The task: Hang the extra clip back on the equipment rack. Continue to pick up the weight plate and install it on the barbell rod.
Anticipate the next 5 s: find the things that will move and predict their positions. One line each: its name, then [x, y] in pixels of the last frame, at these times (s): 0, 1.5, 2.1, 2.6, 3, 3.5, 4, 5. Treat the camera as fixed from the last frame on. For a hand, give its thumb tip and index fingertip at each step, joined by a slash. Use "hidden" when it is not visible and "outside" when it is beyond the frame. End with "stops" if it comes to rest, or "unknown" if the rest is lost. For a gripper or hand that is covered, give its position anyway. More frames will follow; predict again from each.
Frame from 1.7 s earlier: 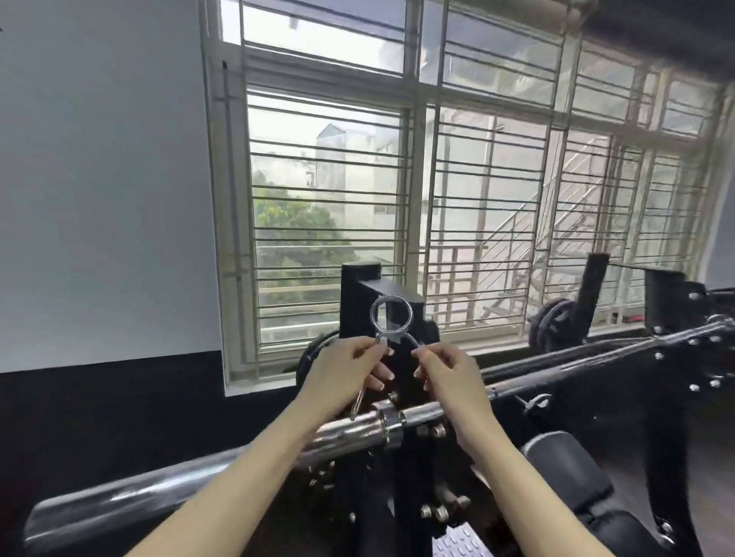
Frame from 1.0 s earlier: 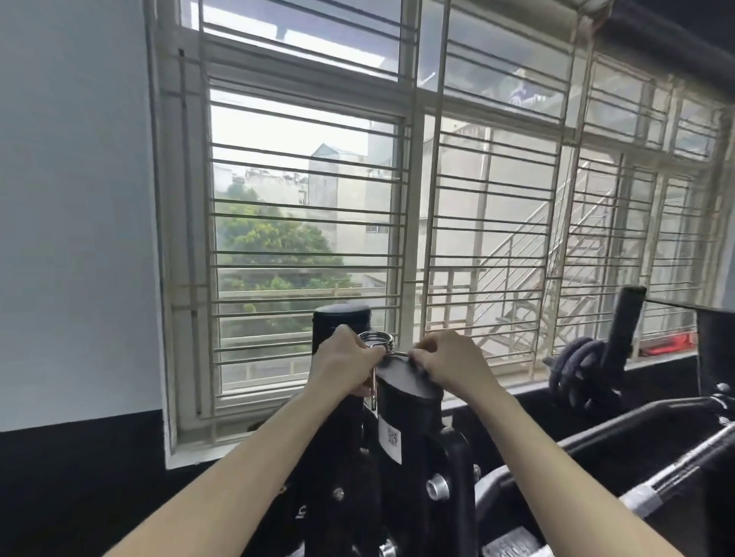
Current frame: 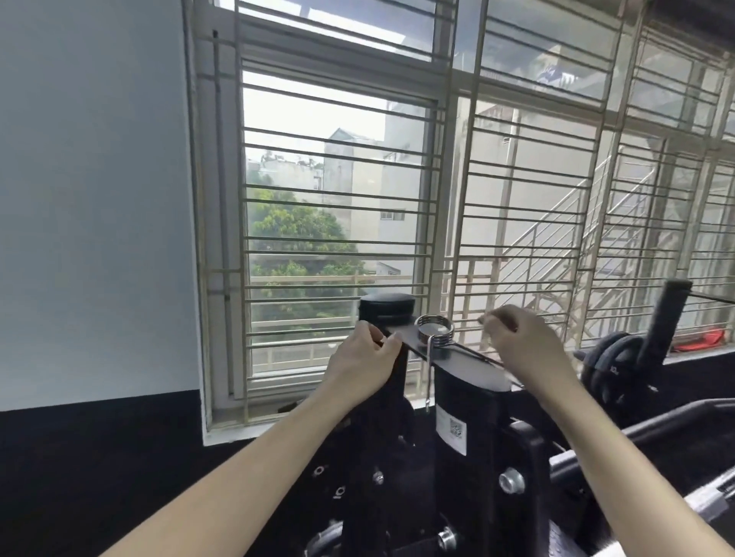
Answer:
black 2.5 kg weight plate: hidden [273, 386] [317, 402] [326, 394] [323, 358] [228, 370] outside outside
left hand: [397, 328]/[385, 341] [248, 423]/[249, 423] [327, 388]/[323, 416] [332, 393]/[320, 410] [326, 339]/[329, 357] [277, 343]/[277, 361] outside outside
right hand: [485, 317]/[477, 323] [269, 413]/[271, 416] [343, 373]/[362, 379] [349, 380]/[370, 385] [343, 346]/[356, 363] [257, 359]/[259, 382] outside unknown

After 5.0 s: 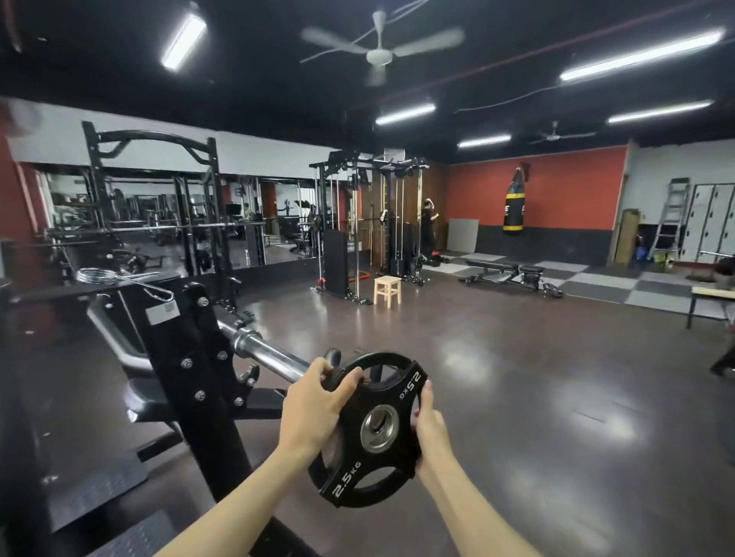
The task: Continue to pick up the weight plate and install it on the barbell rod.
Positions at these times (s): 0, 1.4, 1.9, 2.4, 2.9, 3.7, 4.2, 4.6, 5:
black 2.5 kg weight plate: [374, 428] [310, 381] [263, 355] [249, 348] [245, 341] stops
black 2.5 kg weight plate: outside outside outside outside outside outside outside outside [83, 388]
left hand: [356, 369]/[335, 387] [297, 352]/[282, 358] [244, 341]/[232, 339] [233, 326]/[221, 328] [80, 404]/[103, 406] outside outside outside outside
right hand: [428, 378]/[405, 409] [315, 316]/[329, 352] [261, 312]/[287, 331] [257, 299]/[277, 328] [164, 335]/[167, 331] outside outside outside [142, 323]/[145, 340]

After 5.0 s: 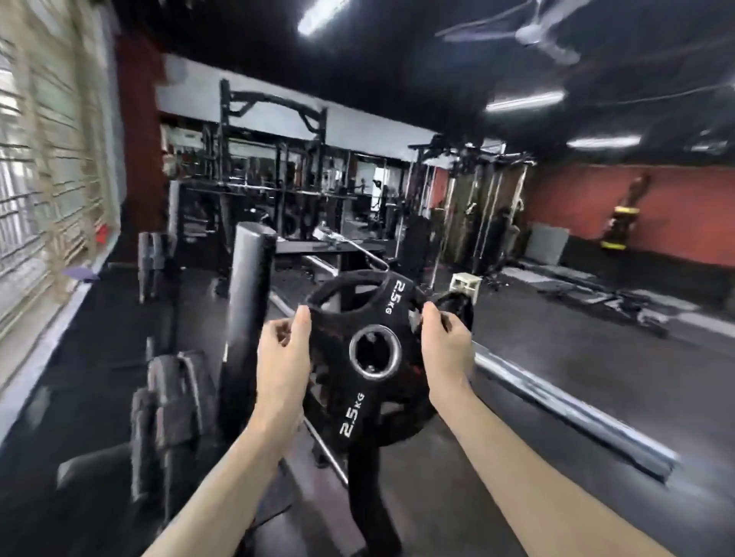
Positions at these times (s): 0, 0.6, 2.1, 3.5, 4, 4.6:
black 2.5 kg weight plate: [373, 356] [722, 467] [671, 472] [449, 342] stops
left hand: [301, 303]/[304, 328] [682, 387]/[675, 403] [718, 427]/[702, 425] [453, 323]/[419, 295] [452, 337]/[414, 294] [428, 339]/[418, 330]
right hand: [432, 300]/[421, 317] outside [720, 395]/[639, 425] [470, 293]/[492, 317] [467, 289]/[489, 306] [464, 313]/[474, 313]

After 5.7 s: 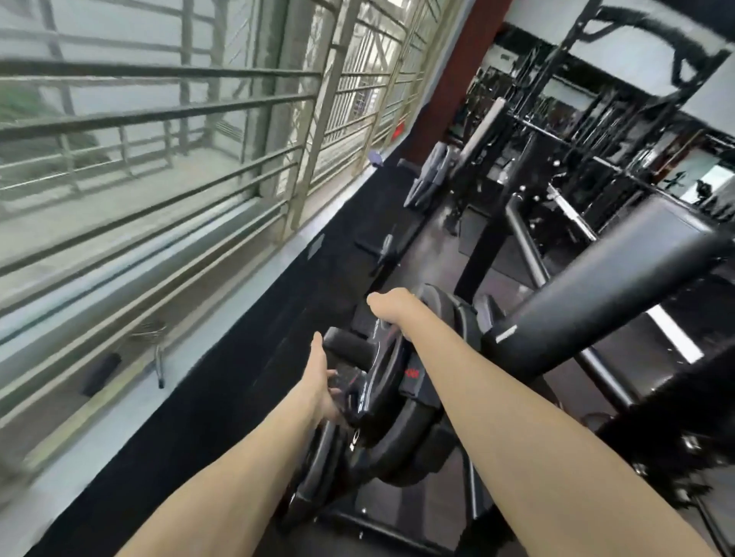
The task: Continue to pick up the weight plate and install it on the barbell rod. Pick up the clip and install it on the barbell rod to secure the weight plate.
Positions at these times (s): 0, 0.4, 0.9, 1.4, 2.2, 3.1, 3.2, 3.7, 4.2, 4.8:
black 2.5 kg weight plate: [380, 373] [372, 365] [322, 309] [684, 456] hidden hidden hidden outside outside outside
left hand: [331, 335]/[355, 380] [335, 333]/[342, 388] [272, 274]/[283, 299] [600, 314]/[565, 327] unknown
right hand: [370, 294]/[390, 305] [374, 305]/[400, 296] [368, 282]/[384, 277] outside unknown

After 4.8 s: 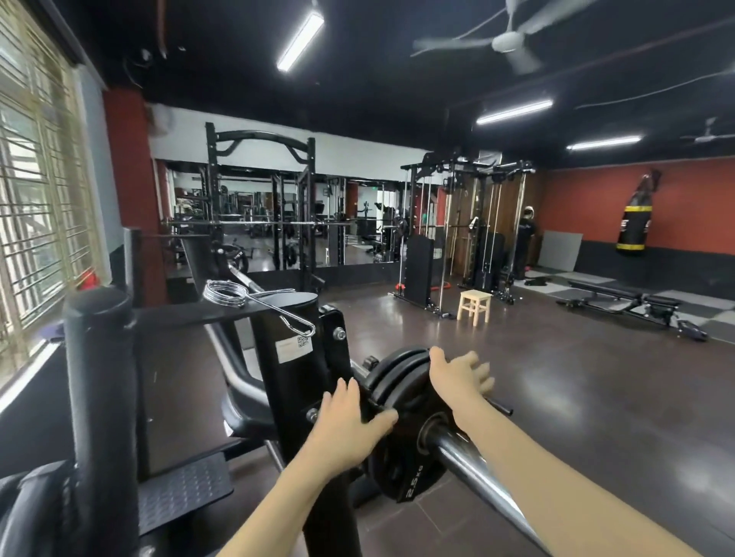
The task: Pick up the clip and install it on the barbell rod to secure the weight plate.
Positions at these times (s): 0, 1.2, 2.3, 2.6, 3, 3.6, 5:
metal spring barbell clip: [249, 299] [324, 248] outside outside outside outside outside
left hand: [390, 406]/[349, 376] [332, 235]/[302, 209] outside outside outside outside outside
right hand: [435, 348]/[473, 355] [331, 296]/[346, 273] outside outside outside outside [638, 464]/[620, 490]

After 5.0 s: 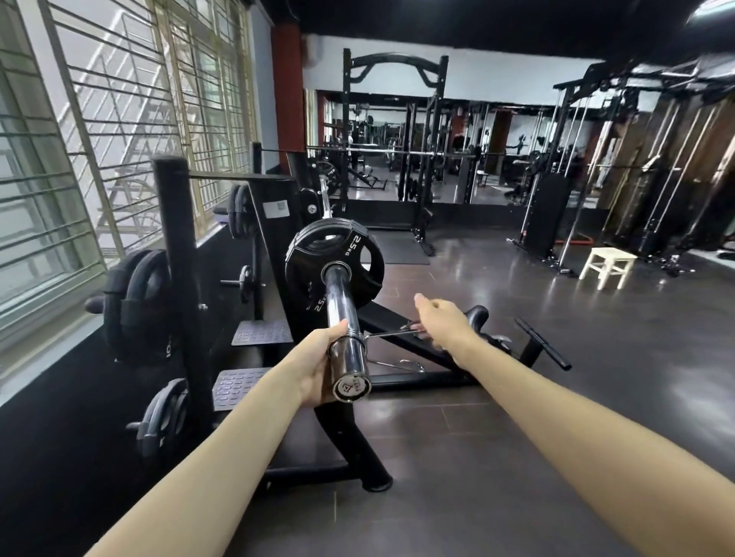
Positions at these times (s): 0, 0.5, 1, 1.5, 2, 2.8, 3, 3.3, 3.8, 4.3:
metal spring barbell clip: [373, 345] [380, 348] [380, 339] [363, 290] [360, 273] stops
left hand: [352, 322]/[365, 348] [354, 326]/[362, 350] [357, 317]/[353, 344] [347, 273]/[346, 292] [348, 260]/[347, 283] [344, 262]/[353, 288] [345, 260]/[352, 289] [329, 244]/[316, 270] [313, 246]/[298, 234] [316, 253]/[295, 239]
right hand: [414, 298]/[412, 320] [411, 313]/[418, 371] [416, 321]/[410, 347] [398, 278]/[386, 291] [392, 263]/[383, 275] [391, 264]/[382, 280] [390, 263]/[381, 284] [389, 241]/[402, 258] [340, 235]/[348, 223] [345, 237]/[355, 222]

